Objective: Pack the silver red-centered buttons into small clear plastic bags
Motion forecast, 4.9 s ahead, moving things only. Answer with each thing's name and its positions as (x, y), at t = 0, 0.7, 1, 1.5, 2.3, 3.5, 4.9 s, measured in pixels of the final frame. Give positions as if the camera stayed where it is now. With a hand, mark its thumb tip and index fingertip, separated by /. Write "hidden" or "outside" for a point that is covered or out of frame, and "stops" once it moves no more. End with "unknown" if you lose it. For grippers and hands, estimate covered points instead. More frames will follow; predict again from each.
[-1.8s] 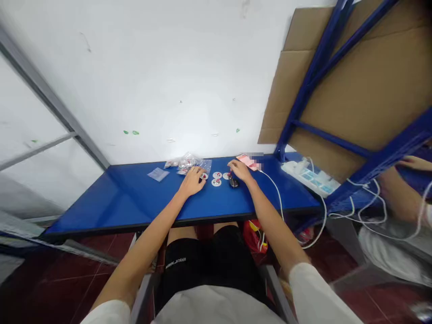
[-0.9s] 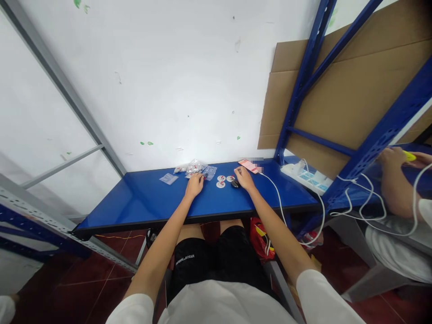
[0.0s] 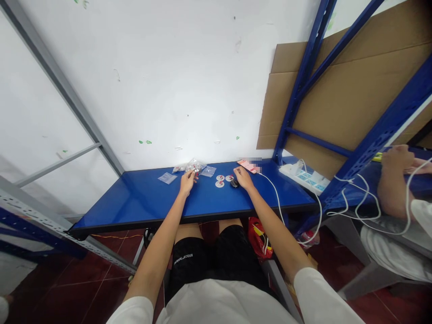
left hand: (195, 172)/(197, 173) (202, 180)/(206, 178) (202, 179)/(202, 176) (203, 179)/(200, 183) (200, 178)/(200, 180) stops
right hand: (235, 170)/(234, 172) (232, 177)/(230, 179) (233, 176)/(230, 177) (233, 176)/(231, 178) (205, 173)/(204, 173) (204, 173)/(202, 174) (216, 168)/(213, 169)

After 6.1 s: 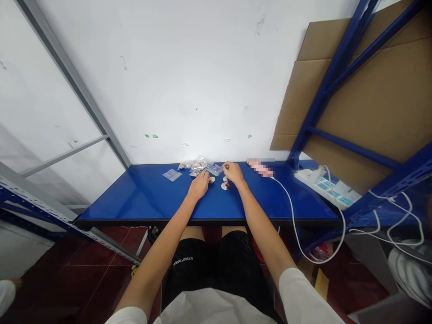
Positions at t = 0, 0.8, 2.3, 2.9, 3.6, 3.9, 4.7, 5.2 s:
left hand: (211, 178)/(210, 180) (212, 178)/(209, 181) (194, 165)/(196, 164) (183, 163)/(183, 162) (184, 170)/(187, 164) (184, 169)/(187, 164) (181, 161)/(183, 161) (190, 159)/(187, 156)
right hand: (225, 167)/(222, 168) (220, 169)/(218, 170) (217, 174)/(217, 175) (218, 163)/(218, 167) (219, 164)/(218, 168) stops

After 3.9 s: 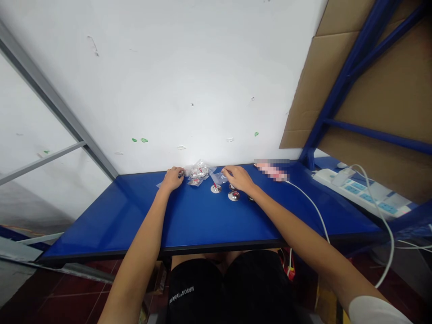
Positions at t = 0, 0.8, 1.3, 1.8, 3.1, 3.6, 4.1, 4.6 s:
clear bag with a button inside: hidden hidden (183, 165) (202, 173) (204, 173) (204, 165) (175, 170) (173, 169)
left hand: (182, 177)/(184, 171) (178, 168)/(180, 168) (188, 166)/(185, 162) (209, 177)/(207, 168) (212, 180)/(210, 175) (206, 170)/(205, 166) (178, 168)/(173, 169) (177, 167)/(173, 168)
right hand: (224, 170)/(223, 174) (224, 172)/(222, 173) (222, 173)/(218, 172) (215, 174)/(218, 164) (216, 176)/(217, 163) (222, 171)/(221, 164) (217, 178)/(216, 176) (215, 179)/(217, 178)

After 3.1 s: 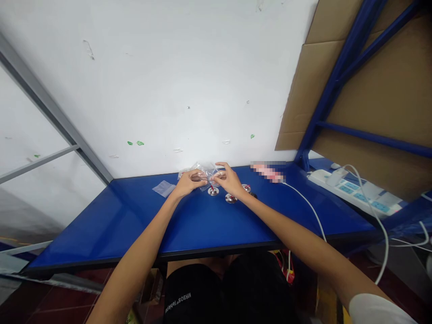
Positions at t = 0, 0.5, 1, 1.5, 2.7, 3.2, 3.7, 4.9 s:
small clear plastic bag: (215, 179) (215, 179) (213, 181) (213, 181) (213, 176) (216, 173) (233, 169) (211, 173)
clear bag with a button inside: (200, 176) (201, 168) (172, 173) (170, 172) (175, 178) stops
left hand: (209, 183)/(206, 178) (203, 173)/(202, 169) (174, 171)/(169, 172) (174, 170)/(169, 171) (176, 168)/(177, 167) (199, 180)/(203, 180) (196, 176)/(199, 178) (204, 181)/(208, 180)
right hand: (213, 179)/(214, 166) (218, 174)/(217, 166) (214, 180)/(213, 178) (212, 182)/(214, 181) (220, 179)/(219, 180) (224, 175)/(221, 174) (239, 173)/(235, 173) (219, 178)/(216, 177)

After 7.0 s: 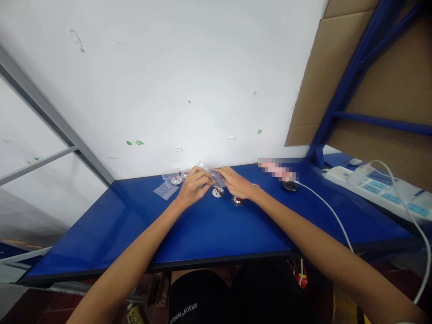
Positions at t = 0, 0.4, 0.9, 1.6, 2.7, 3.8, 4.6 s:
silver red-centered button: (218, 192) (218, 192) (218, 192) (218, 192) (200, 175) (216, 183) hidden
small clear plastic bag: (217, 178) (219, 179) (221, 183) (220, 175) (221, 174) (219, 182) (222, 168)
left hand: (213, 183)/(213, 187) (212, 184)/(216, 185) (210, 189)/(216, 192) (212, 186)/(214, 183) (204, 172)/(201, 174) (212, 183)/(215, 183) (200, 179)/(205, 178)
right hand: (224, 181)/(211, 172) (223, 187)/(212, 173) (223, 189)/(221, 184) (229, 183)/(227, 176) (229, 182)/(228, 176) (224, 190)/(222, 183) (225, 177)/(227, 172)

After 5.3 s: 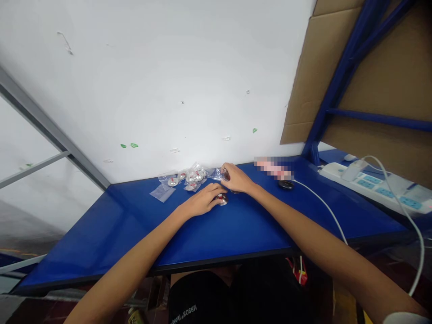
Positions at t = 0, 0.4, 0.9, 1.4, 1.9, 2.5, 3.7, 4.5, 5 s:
silver red-centered button: (221, 199) (212, 187) (204, 177) (211, 183) (216, 186) (218, 189) hidden (226, 187) (226, 187)
small clear plastic bag: (217, 174) (218, 174) (215, 178) (217, 182) (215, 185) (214, 188) (216, 186) stops
left hand: (225, 200)/(232, 198) (213, 186)/(212, 190) (203, 172)/(200, 174) (211, 179)/(206, 179) (215, 183)/(208, 183) (215, 186)/(209, 187) (208, 181)/(210, 181) (212, 188)/(214, 189) (210, 189)/(211, 188)
right hand: (225, 180)/(223, 174) (224, 181)/(224, 175) (221, 185)/(220, 177) (218, 189)/(215, 179) (217, 192)/(212, 183) (216, 193)/(211, 185) (217, 187)/(215, 184) (240, 176)/(234, 175) (239, 188)/(239, 189)

